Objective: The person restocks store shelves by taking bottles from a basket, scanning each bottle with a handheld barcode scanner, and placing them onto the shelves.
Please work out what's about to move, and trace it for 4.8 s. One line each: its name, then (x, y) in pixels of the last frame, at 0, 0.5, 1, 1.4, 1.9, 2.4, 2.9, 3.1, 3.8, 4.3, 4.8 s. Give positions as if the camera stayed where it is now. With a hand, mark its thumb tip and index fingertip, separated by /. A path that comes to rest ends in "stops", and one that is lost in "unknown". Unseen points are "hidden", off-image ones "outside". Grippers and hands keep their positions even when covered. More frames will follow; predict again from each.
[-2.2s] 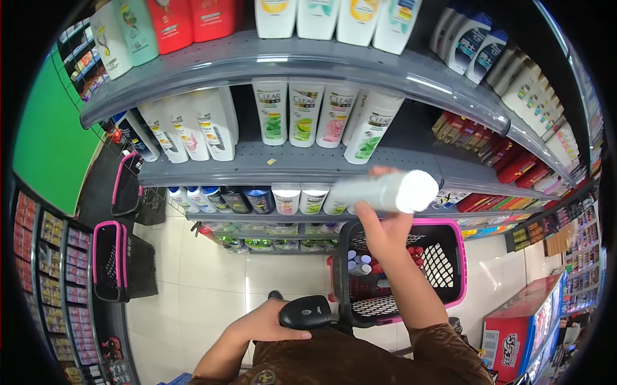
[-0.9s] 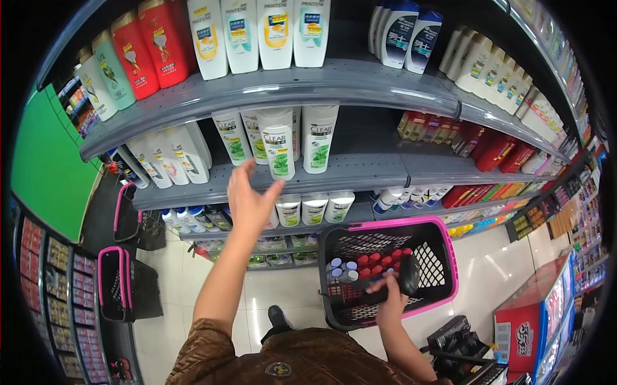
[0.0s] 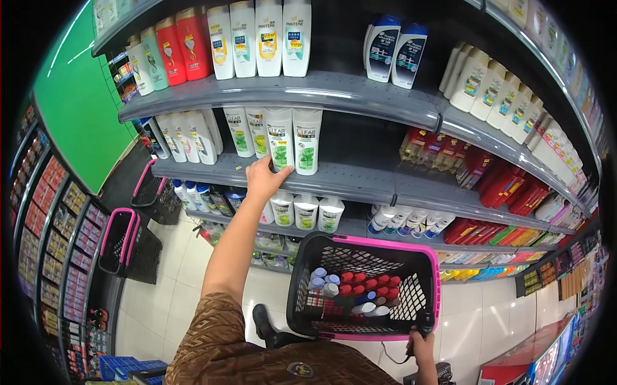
black handheld barcode scanner: (423, 322) (413, 321) (413, 318) (413, 318) (410, 307) (379, 289) (326, 301) (269, 293) (246, 280) (290, 295) (267, 281)
white Clear shampoo bottle with lime label: (367, 308) (367, 308) (367, 308) (369, 306) (376, 295) (348, 274) (291, 250) (260, 241) (235, 140) (257, 140) (260, 139)
left hand: (291, 169)/(275, 161) (289, 193)/(282, 185) (358, 322)/(366, 313) (363, 320)/(368, 316) (370, 313)/(379, 304) (321, 250)/(317, 226) (282, 248)/(295, 238) (254, 241)/(266, 226) (246, 159)/(231, 138) (260, 166)/(247, 146) (261, 166)/(249, 148)
right hand: (412, 333)/(413, 329) (408, 326)/(405, 326) (407, 325)/(404, 324) (407, 326)/(405, 325) (403, 314)/(400, 315) (376, 297)/(362, 297) (309, 321)/(316, 302) (262, 307)/(269, 291) (233, 291)/(242, 282) (276, 308)/(285, 298) (253, 295)/(262, 287)

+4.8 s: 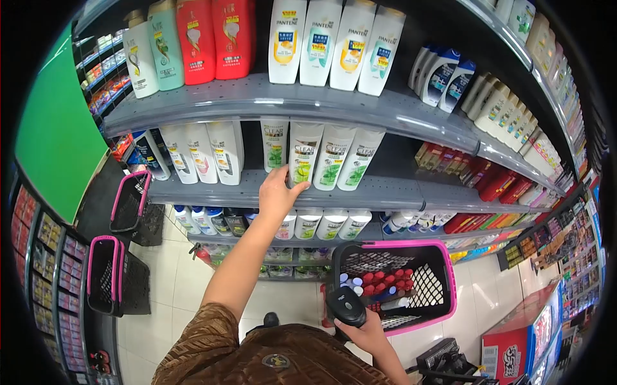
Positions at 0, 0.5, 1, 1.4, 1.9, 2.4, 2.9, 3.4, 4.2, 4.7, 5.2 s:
black handheld barcode scanner: (346, 306) hidden hidden hidden (370, 353) (406, 329) (463, 304) (466, 305) (408, 307) (402, 310) (424, 320)
white Clear shampoo bottle with lime label: (396, 302) (396, 302) (396, 302) (396, 302) (396, 302) (396, 302) (398, 303) (394, 309) (364, 305) (353, 318) (383, 301)
right hand: (337, 324)/(340, 312) (368, 324)/(370, 321) (398, 328)/(396, 315) (394, 342)/(397, 332) (357, 366)/(358, 358) (401, 343)/(404, 340) (457, 311)/(457, 314) (461, 312)/(462, 315) (404, 316)/(397, 317) (397, 322)/(396, 317) (425, 335)/(423, 316)

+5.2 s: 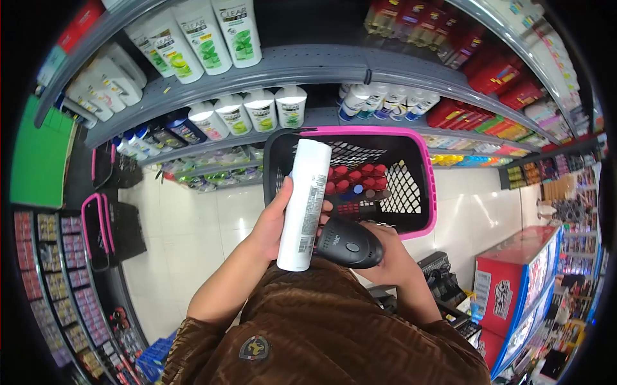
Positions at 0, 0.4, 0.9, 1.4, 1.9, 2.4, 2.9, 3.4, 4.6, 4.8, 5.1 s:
black handheld barcode scanner: (348, 244) (336, 248) (294, 216) (291, 217) (291, 219) (292, 219) (290, 220) (289, 222) (302, 204) (289, 195) (278, 211)
white Clear shampoo bottle with lime label: (304, 205) (295, 202) (128, 156) (141, 63) (152, 60) (155, 58) (147, 61) stops
left hand: (282, 176)/(323, 189) (273, 177)/(313, 186) (124, 160)/(136, 140) (152, 64)/(134, 60) (165, 82)/(147, 72) (171, 79)/(151, 72) (172, 79)/(169, 74) (178, 58)/(179, 58) (296, 195)/(312, 199) (296, 197)/(302, 200) (289, 220)/(286, 225)
right hand: (347, 268)/(348, 236) (338, 271)/(336, 244) (302, 236)/(307, 214) (297, 235)/(303, 216) (296, 237)/(301, 218) (297, 238)/(302, 219) (297, 238)/(301, 219) (298, 238)/(301, 220) (314, 234)/(310, 209) (334, 220)/(331, 206) (362, 215)/(362, 205)

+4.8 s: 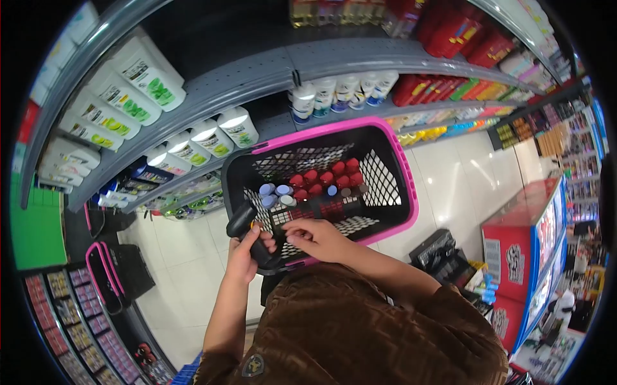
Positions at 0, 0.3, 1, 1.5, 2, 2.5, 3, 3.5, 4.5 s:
black handheld barcode scanner: (244, 224) (238, 241) (254, 258) (245, 266) (217, 271) (239, 218) (295, 235) (298, 256) (216, 281)
white shampoo bottle with gold swirl: (287, 201) (287, 201) (287, 201) (284, 201) (281, 206) (297, 203) (332, 181) (329, 208) (207, 37)
left hand: (250, 225)/(259, 225) (250, 248)/(250, 253) (262, 268)/(259, 275) (254, 276)/(254, 282) (226, 278)/(226, 280) (267, 245)/(255, 217) (316, 250)/(297, 227) (308, 276)/(300, 254) (232, 295)/(227, 284)
right hand: (292, 241)/(287, 227) (334, 221)/(335, 210) (342, 198)/(345, 188) (286, 209)/(293, 201) (284, 206)/(291, 199) (327, 161)/(328, 166) (327, 192)/(307, 185) (354, 212)/(298, 212) (197, 51)/(214, 27)

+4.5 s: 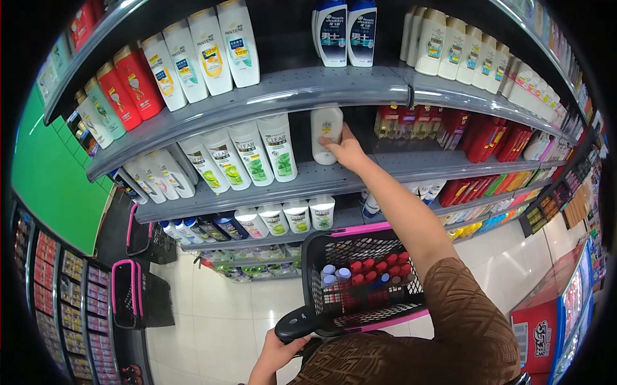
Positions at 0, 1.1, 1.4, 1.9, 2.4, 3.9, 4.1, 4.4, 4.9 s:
black handheld barcode scanner: (297, 324) (339, 324) (329, 322) (286, 327) (286, 328) (374, 321) (349, 324) (306, 324) (315, 336)
white shampoo bottle with gold swirl: (327, 134) (308, 132) stops
lavender shampoo bottle: (343, 274) (343, 274) (343, 274) (343, 274) (340, 273) (397, 295) (377, 298) (359, 267) (327, 146)
left hand: (309, 338)/(306, 329) (351, 336)/(345, 333) (338, 333)/(333, 329) (297, 338)/(294, 333) (293, 339)/(290, 334) (372, 336)/(372, 320) (347, 340)/(347, 326) (311, 344)/(312, 331) (321, 354)/(322, 343)
right hand: (319, 143)/(329, 127) (310, 154)/(313, 138) (309, 158)/(311, 139) (349, 222)/(354, 219) (344, 274)/(343, 270) (404, 263)/(371, 276) (385, 264)/(356, 274) (376, 240)/(361, 240) (320, 147)/(339, 126)

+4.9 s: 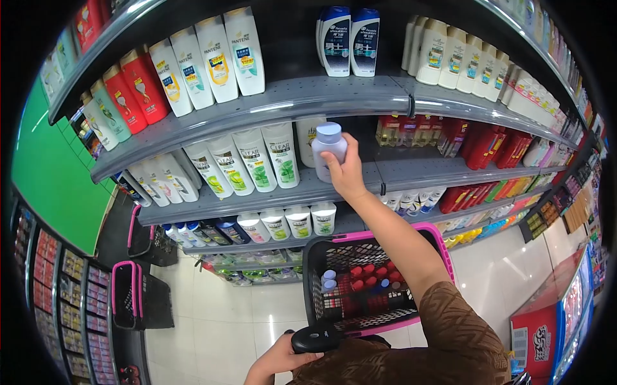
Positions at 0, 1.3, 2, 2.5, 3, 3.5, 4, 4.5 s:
black handheld barcode scanner: (315, 339) (325, 337) (332, 333) (336, 334) (308, 339) (281, 332) (277, 334) (270, 323)
lavender shampoo bottle: (330, 154) (313, 148) (314, 149) (313, 149) (313, 149) (312, 163) stops
lavender shampoo bottle: (330, 285) (330, 285) (330, 285) (330, 285) (330, 285) (330, 285) (327, 285) (346, 282)
left hand: (321, 356)/(322, 346) (336, 350)/(334, 340) (341, 345)/(339, 335) (346, 345)/(343, 335) (315, 355)/(316, 341) (285, 348)/(288, 336) (285, 348)/(284, 339) (276, 340)/(276, 329)
right hand: (323, 155)/(342, 134) (315, 174)/(325, 130) (312, 174)/(316, 142) (312, 175)/(315, 143) (311, 177)/(314, 142) (374, 299)/(377, 299) (328, 288)/(326, 284) (356, 288)/(358, 274)

